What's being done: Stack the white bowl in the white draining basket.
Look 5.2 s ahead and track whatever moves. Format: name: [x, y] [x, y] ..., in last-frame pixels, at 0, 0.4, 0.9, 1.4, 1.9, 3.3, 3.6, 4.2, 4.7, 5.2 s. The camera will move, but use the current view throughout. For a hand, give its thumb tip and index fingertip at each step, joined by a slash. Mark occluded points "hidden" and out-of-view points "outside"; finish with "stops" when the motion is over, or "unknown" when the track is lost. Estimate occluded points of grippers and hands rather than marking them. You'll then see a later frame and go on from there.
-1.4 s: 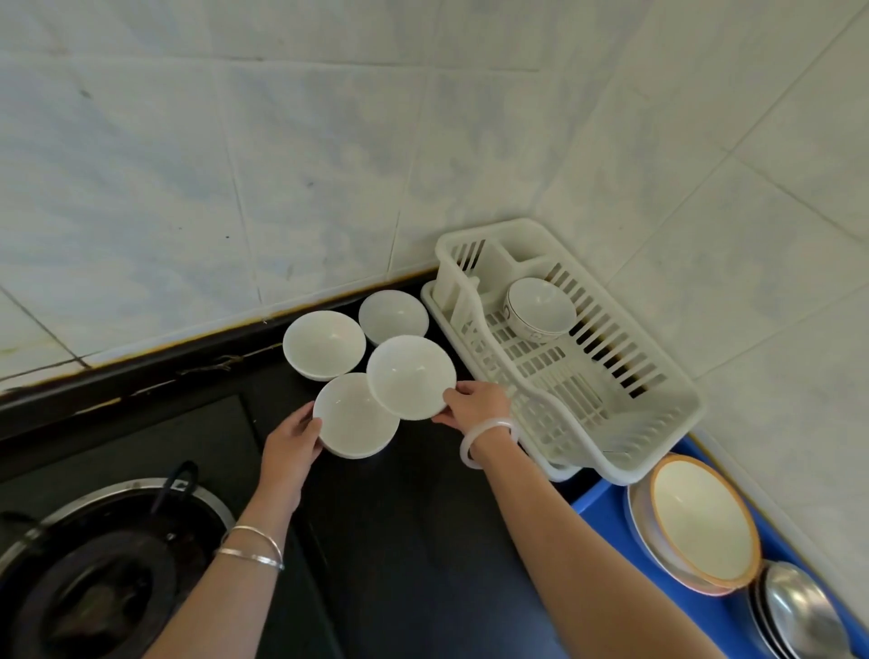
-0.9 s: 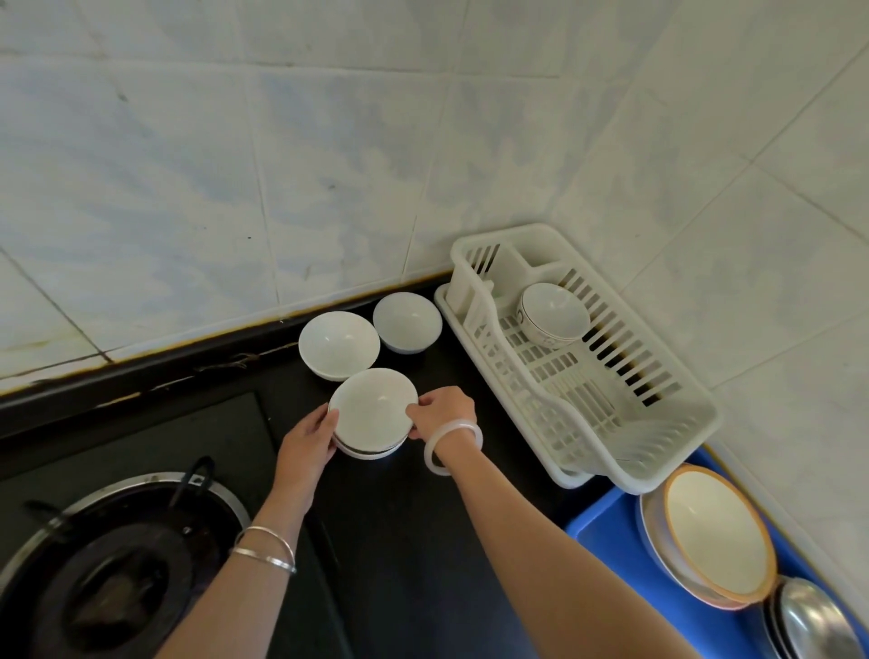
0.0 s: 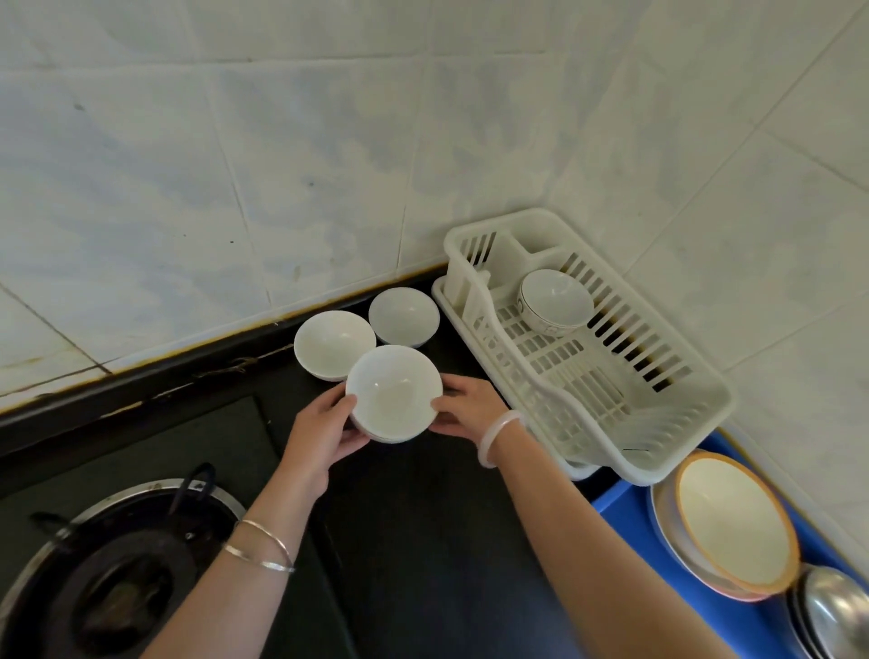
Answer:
white bowl: [394, 391] [542, 323] [621, 360] [623, 374] stops
white bowl: [394, 402] [545, 335] [624, 367] [625, 381] [628, 381] [604, 373] [604, 373] [604, 373] [604, 373] hidden
white bowl: [334, 344] [334, 344] [334, 344] [334, 344] [334, 344] [334, 344] [334, 344] [334, 344] [341, 348] [461, 299]
white bowl: [403, 317] [403, 317] [403, 317] [403, 317] [403, 317] [411, 307] [366, 310] [336, 337] [341, 342] [462, 290]
left hand: [353, 394]/[352, 377] [502, 318]/[498, 305] [586, 360]/[589, 353] [598, 367]/[593, 367] [595, 355]/[596, 360] [315, 365]/[296, 346] [301, 356]/[295, 343] [304, 355]/[296, 344] [305, 349]/[303, 337] [421, 287]/[424, 271]
right hand: [429, 407]/[426, 377] [585, 311]/[576, 321] [658, 333]/[649, 353] [648, 359]/[652, 368] [662, 363]/[654, 367] [432, 329]/[430, 324] [396, 317]/[395, 321] [368, 336]/[369, 346] [374, 355]/[368, 333] [491, 319]/[492, 293]

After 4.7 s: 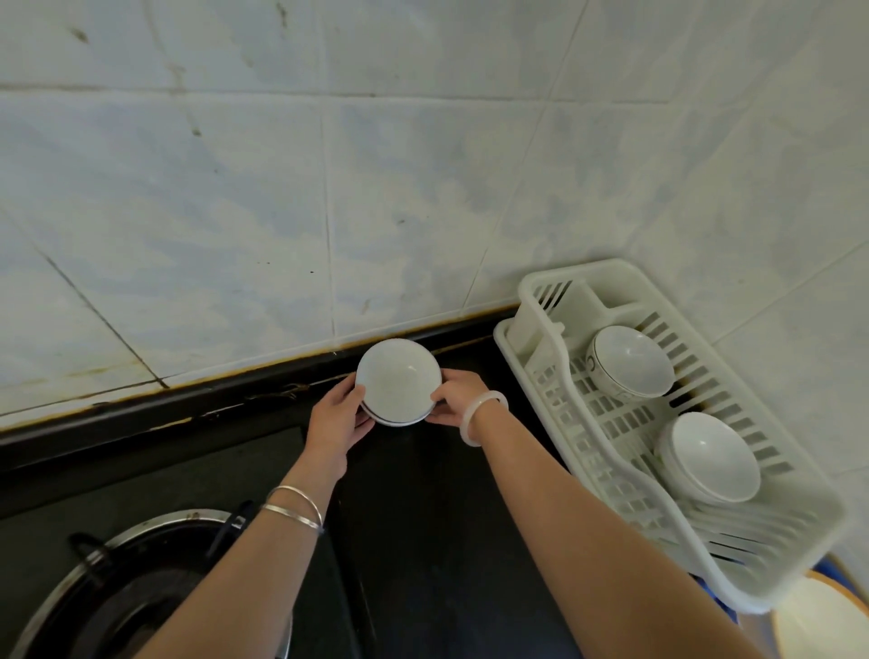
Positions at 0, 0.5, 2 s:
white bowl: [398, 389] [541, 357] [627, 434]
white bowl: [398, 380] [546, 348] [637, 424]
left hand: [362, 386]/[360, 371] [502, 341]/[504, 322] [618, 395]/[608, 391]
right hand: [432, 400]/[426, 374] [573, 384]/[573, 352] [656, 459]/[647, 451]

